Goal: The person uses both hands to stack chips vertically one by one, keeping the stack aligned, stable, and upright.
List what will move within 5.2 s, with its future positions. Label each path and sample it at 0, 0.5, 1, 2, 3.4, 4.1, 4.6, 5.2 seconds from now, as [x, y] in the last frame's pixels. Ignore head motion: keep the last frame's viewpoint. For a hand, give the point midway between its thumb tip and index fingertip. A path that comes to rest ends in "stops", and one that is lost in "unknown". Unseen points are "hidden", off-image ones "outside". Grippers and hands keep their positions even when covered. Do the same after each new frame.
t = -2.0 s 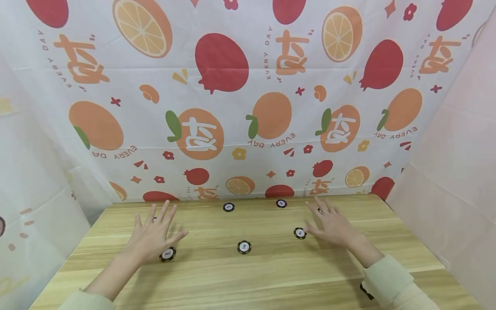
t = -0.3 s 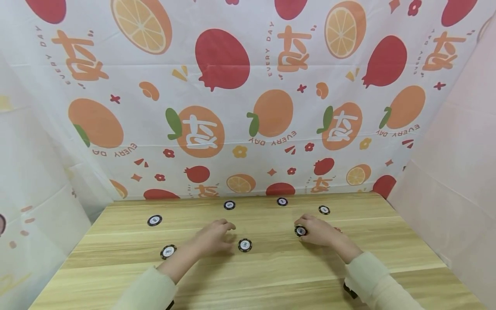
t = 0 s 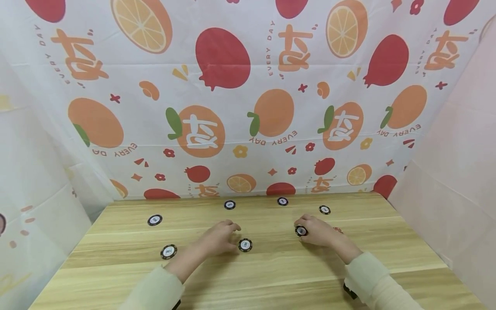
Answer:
black poker chip with white center: [245, 245] [246, 244] [247, 244] [248, 242] [271, 246] stops
left hand: [226, 242] [232, 243] [236, 249] [238, 248] [258, 252] stops

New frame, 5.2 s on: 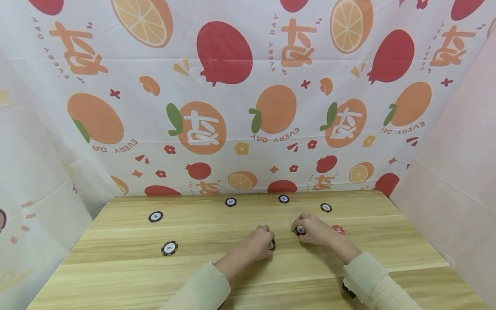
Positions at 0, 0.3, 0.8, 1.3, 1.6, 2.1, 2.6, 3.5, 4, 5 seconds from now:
black poker chip with white center: [300, 230] [301, 230] [300, 230] [295, 234] [291, 236] [278, 240] [271, 243] stops
left hand: [257, 249] [258, 250] [260, 251] [260, 252] [258, 250] [228, 241] [177, 237] [159, 246] [159, 248] [160, 251]
right hand: [284, 235] [284, 235] [282, 236] [278, 239] [274, 242] [261, 245] [253, 248] stops

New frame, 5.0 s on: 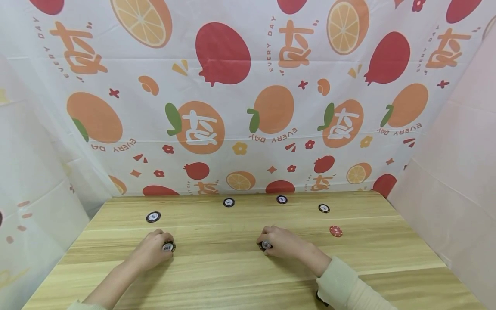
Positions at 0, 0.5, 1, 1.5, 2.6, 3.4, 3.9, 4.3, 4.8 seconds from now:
black poker chip with white center: [168, 246] [168, 246] [179, 244] [225, 238] [265, 244] stops
left hand: [157, 250] [156, 250] [167, 247] [213, 243] [251, 246] [254, 244] [255, 245] [248, 248] [249, 247]

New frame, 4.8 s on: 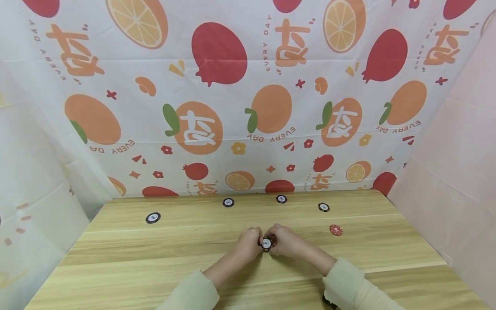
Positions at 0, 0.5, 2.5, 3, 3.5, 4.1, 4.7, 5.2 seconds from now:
dark purple poker chip with white center: [228, 202] [228, 202] hidden hidden [230, 205] [240, 209] [246, 226] [256, 238]
left hand: [248, 247] [248, 246] [223, 205] unknown

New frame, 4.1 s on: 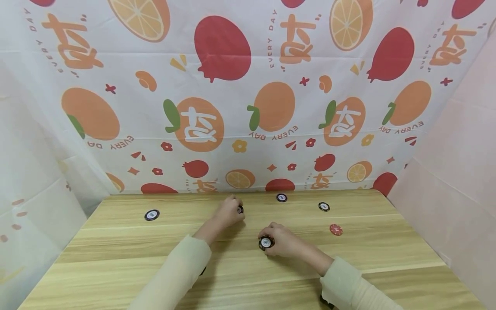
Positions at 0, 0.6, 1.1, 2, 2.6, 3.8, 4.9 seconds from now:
dark purple poker chip with white center: [240, 208] [246, 225] [256, 237] [263, 242] stops
left hand: [229, 213] [236, 227] [248, 231] [254, 235] [253, 235] [246, 245] [247, 245]

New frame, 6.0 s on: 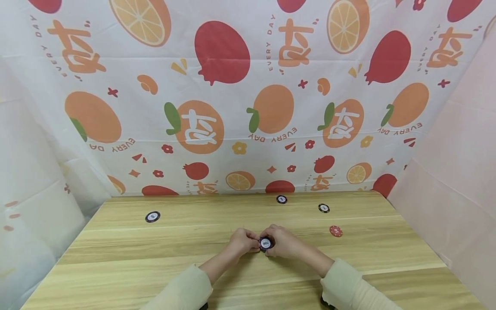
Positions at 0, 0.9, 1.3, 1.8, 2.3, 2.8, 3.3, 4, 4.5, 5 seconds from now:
dark purple poker chip with white center: [153, 217] hidden hidden [159, 214] [193, 212] [229, 225] [244, 232] [255, 238] [259, 241] [262, 242]
left hand: [247, 245] [143, 210] [142, 214] [143, 216] [180, 213] [218, 225] [234, 234] [245, 242] [250, 244] [251, 245]

